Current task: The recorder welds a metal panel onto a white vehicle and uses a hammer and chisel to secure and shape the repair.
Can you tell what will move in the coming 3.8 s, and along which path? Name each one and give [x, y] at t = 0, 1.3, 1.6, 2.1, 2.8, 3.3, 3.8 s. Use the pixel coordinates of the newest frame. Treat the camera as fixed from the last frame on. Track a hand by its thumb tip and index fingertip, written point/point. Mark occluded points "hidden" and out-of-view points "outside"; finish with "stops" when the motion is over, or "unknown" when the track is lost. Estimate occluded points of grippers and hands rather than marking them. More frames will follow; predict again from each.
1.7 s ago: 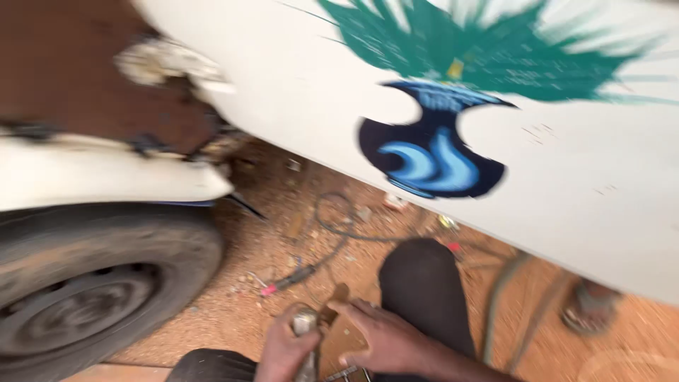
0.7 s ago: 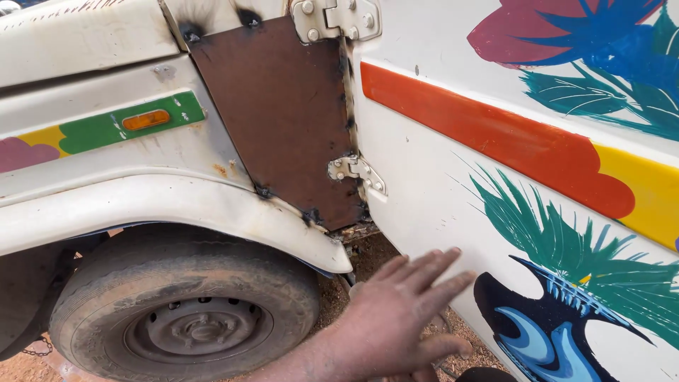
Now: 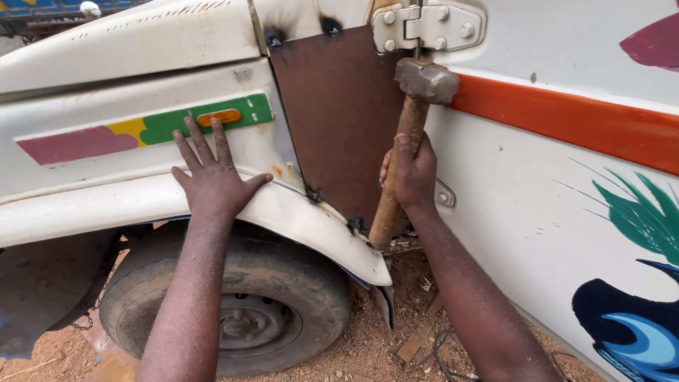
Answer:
sledge hammer with wooden handle: [407, 138] [402, 133] [402, 161] [389, 235] [393, 305] [423, 335] [415, 329]
left hand: [270, 180]/[214, 122] [255, 158]/[220, 112] [251, 156]/[215, 108] [249, 155]/[220, 105] [239, 158]/[221, 115] [213, 187]/[199, 146] [208, 186]/[195, 152]
right hand: [401, 134]/[397, 141] [392, 125]/[390, 137] [389, 150]/[389, 155] [379, 220]/[383, 217] [388, 286]/[383, 286] [406, 315]/[408, 318] [400, 317]/[403, 315]

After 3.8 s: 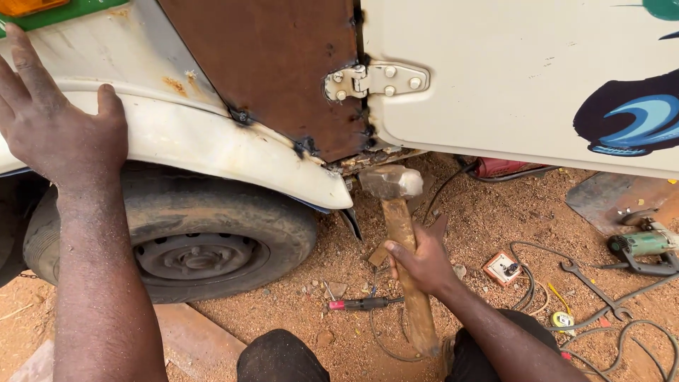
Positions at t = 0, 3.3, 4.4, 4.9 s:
sledge hammer with wooden handle: [406, 253] hidden [329, 150] [336, 136]
left hand: [91, 107]/[20, 53] [157, 101]/[45, 40] [257, 40]/outside [255, 41]/[221, 18]

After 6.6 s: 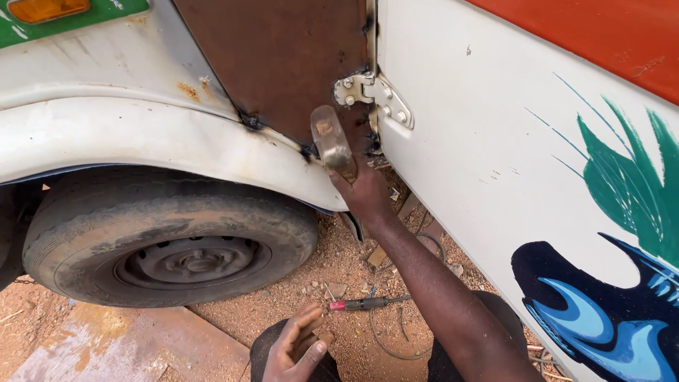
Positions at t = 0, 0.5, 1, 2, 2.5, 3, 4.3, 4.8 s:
sledge hammer with wooden handle: [339, 154] [327, 285] [318, 250] [283, 247] [283, 237] [293, 215] [274, 226] [283, 242]
pink and black welding electrode holder: [359, 305] [359, 305] [359, 305] [342, 304] [346, 316] [351, 317] [354, 272] [379, 258]
left hand: [322, 336]/[316, 308] [283, 347]/[293, 314] unknown
right hand: [328, 171]/[344, 154] [321, 275]/[334, 258] [280, 284]/[299, 269] [350, 311]/[355, 292] [365, 336]/[367, 315] [360, 353]/[363, 325] [357, 275]/[368, 294] [397, 284]/[400, 287]

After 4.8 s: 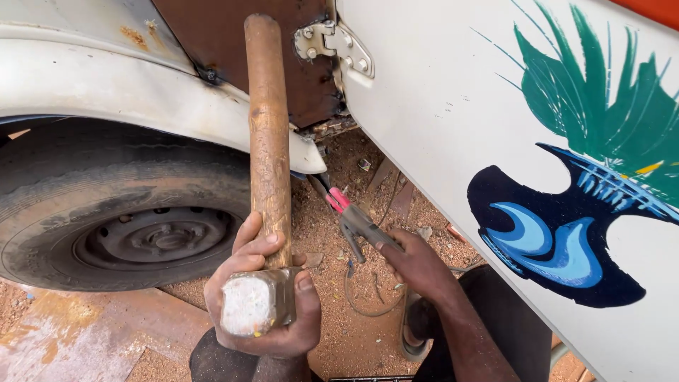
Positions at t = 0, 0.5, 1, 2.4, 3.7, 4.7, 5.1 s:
sledge hammer with wooden handle: [269, 186] [272, 162] [255, 181] [257, 214] [256, 213] [260, 196] [257, 181]
pink and black welding electrode holder: [360, 222] [350, 192] [332, 153] [323, 156] [323, 152] [333, 141] [329, 142]
left hand: [296, 260]/[245, 242] [298, 229]/[261, 218] [224, 291]/[216, 266] [225, 309]/[237, 287] [224, 313]/[234, 288] [250, 300]/[234, 276] [267, 269]/[228, 247]
right hand: [378, 246]/[382, 251] [362, 224]/[367, 204] [342, 175]/[355, 160] [336, 178]/[347, 165] [335, 177]/[347, 163] [350, 164]/[353, 154] [346, 162]/[355, 147]

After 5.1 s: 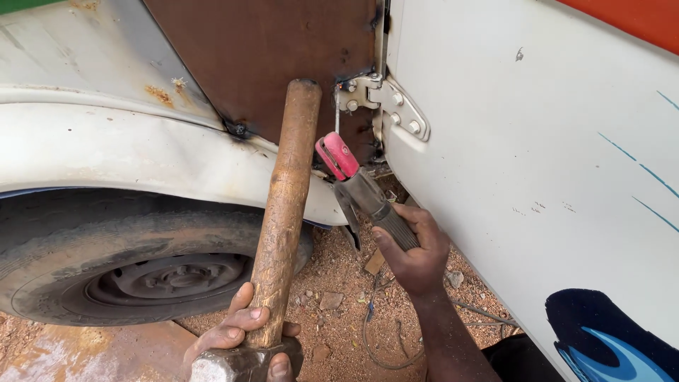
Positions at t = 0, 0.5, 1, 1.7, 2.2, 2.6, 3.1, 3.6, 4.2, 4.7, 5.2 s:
pink and black welding electrode holder: [366, 193] [411, 180] [407, 176] [383, 186] [416, 177] [412, 175] [403, 176] stops
left hand: [282, 355]/[239, 326] [292, 351]/[261, 327] [297, 355]/[259, 333] [297, 351]/[258, 333] [292, 355]/[250, 331] [288, 357]/[248, 330] [297, 352]/[256, 331] [294, 359]/[256, 334] [290, 357]/[258, 330] [294, 355]/[255, 332] [289, 365]/[253, 335]
right hand: [386, 225]/[400, 208] [420, 219]/[417, 209] [420, 213]/[416, 208] [404, 221]/[412, 207] [419, 219]/[410, 209] [426, 216]/[416, 208] [421, 212]/[412, 209] [422, 213]/[415, 206] [419, 212]/[414, 207] [415, 214]/[412, 206] [420, 218]/[414, 210]

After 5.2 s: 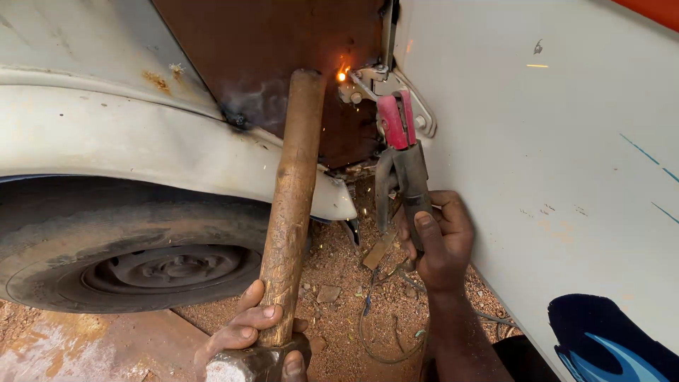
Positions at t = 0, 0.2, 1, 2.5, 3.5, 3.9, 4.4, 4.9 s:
sledge hammer with wooden handle: [286, 233] [289, 234] [289, 237] [257, 233] stops
pink and black welding electrode holder: [407, 170] [406, 171] [388, 179] [397, 143] stops
left hand: [288, 356]/[254, 324] [280, 358]/[253, 325] [296, 352]/[255, 325] [252, 310]/[211, 286] [256, 312]/[213, 287] [254, 313]/[213, 290] stops
right hand: [424, 214]/[418, 205] [420, 210]/[416, 206] [407, 214]/[411, 203] [412, 183]/[405, 176] stops

